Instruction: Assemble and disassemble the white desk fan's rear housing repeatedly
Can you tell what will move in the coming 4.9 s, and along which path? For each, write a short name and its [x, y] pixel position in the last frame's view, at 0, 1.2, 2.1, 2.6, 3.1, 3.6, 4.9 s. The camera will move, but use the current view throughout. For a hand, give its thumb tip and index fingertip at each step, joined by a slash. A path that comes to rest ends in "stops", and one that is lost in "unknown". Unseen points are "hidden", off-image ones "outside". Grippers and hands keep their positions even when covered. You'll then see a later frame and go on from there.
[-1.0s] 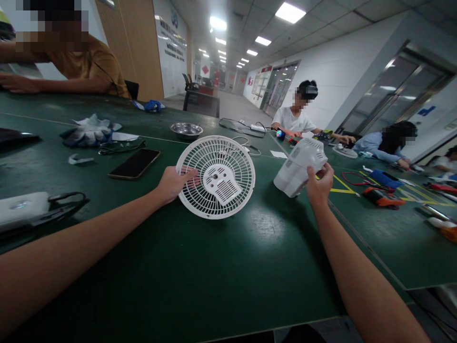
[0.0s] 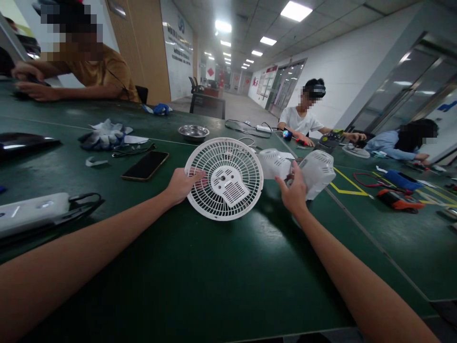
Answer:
white round fan grille with motor: [224, 179] [229, 192] [223, 202] [220, 202] [219, 208] [216, 211] [216, 211]
small white vented motor cover: [276, 165] hidden [264, 175] [251, 171] [239, 184] [238, 191] [236, 187]
left hand: [206, 172]/[205, 174] [195, 156]/[210, 177] [210, 176]/[212, 181] [210, 175]/[210, 181] [213, 179]/[217, 167] [227, 207]/[228, 186] [227, 205]/[227, 187]
right hand: [277, 176]/[293, 160] [257, 190]/[258, 177] [263, 184]/[278, 169] [257, 189]/[274, 161] [247, 199]/[254, 169] [246, 207]/[251, 173] [238, 206]/[247, 170]

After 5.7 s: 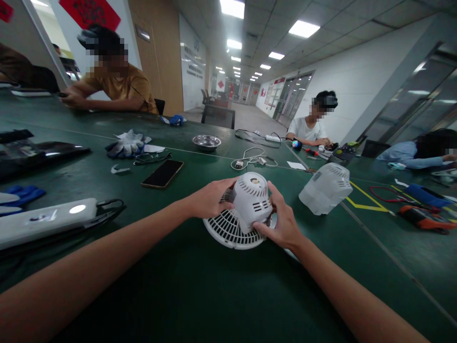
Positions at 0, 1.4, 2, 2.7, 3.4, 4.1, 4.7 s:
white round fan grille with motor: [236, 222] [236, 222] [236, 222] [236, 222] [258, 191] [250, 202] [236, 190]
small white vented motor cover: [252, 199] [249, 201] [255, 198] [254, 200] [267, 194] [277, 190] [289, 196]
left hand: [237, 207]/[246, 182] [236, 228]/[247, 178] [247, 220]/[249, 180] [249, 211]/[253, 179] [218, 173]/[226, 178] [230, 189]/[226, 193] [219, 185]/[216, 185]
right hand: [251, 224]/[264, 182] [256, 226]/[257, 186] [252, 217]/[264, 180] [253, 220]/[263, 182] [275, 194]/[267, 187] [275, 196]/[280, 181] [320, 189]/[345, 176]

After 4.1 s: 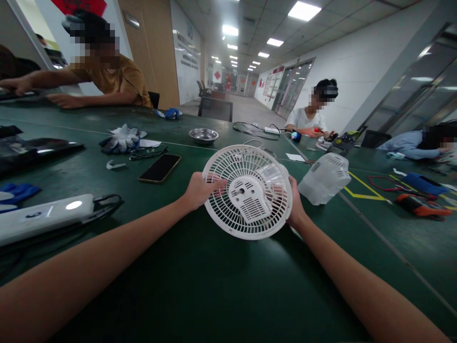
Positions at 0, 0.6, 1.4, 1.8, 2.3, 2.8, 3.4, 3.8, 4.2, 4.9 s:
white round fan grille with motor: [247, 192] [233, 182] stops
large white plastic housing: [325, 179] [328, 179] [321, 161] [322, 167] [326, 172] [328, 171] [327, 171] [324, 172] [323, 171] [319, 176]
small white vented motor cover: [275, 181] [288, 187] [288, 187] hidden hidden hidden hidden hidden hidden [280, 177]
left hand: [228, 181]/[224, 185] [217, 178]/[214, 178] stops
right hand: [273, 187]/[278, 172] [319, 179]/[344, 166] [303, 175]/[325, 169] [312, 177]/[332, 172] [329, 173]/[342, 169] [331, 173]/[348, 166] [331, 173]/[347, 165] [328, 174]/[346, 166] [325, 174]/[345, 163] [276, 186]/[288, 175]

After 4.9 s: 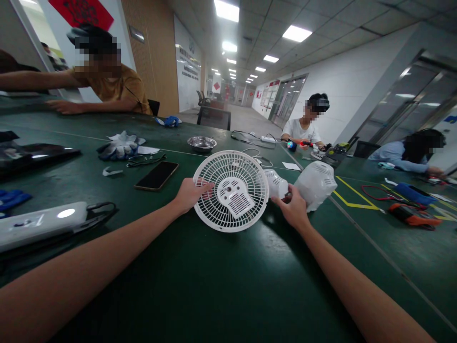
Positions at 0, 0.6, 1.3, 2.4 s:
white round fan grille with motor: [231, 191] [232, 192] [231, 213] [226, 215]
left hand: [215, 185]/[212, 186] [215, 182]/[212, 187] [210, 174]/[218, 192] [216, 187]/[220, 191]
right hand: [273, 195]/[285, 184] [266, 194]/[257, 190] [255, 210]/[261, 192] [282, 186]/[272, 188]

